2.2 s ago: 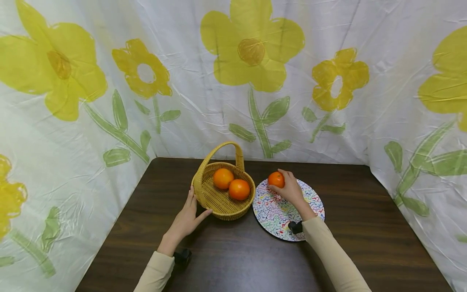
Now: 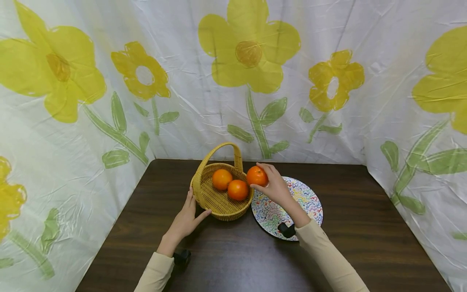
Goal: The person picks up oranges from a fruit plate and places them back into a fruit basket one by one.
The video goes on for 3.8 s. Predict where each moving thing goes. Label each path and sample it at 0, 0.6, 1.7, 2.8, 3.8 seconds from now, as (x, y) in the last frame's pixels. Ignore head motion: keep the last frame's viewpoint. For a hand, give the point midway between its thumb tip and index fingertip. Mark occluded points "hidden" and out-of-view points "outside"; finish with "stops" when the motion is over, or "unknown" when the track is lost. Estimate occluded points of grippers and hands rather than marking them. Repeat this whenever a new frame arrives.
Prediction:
orange: (257, 177) (248, 182) (230, 193) (226, 202) (225, 205)
right hand: (250, 175) (241, 180) (224, 193) (218, 201) (218, 204)

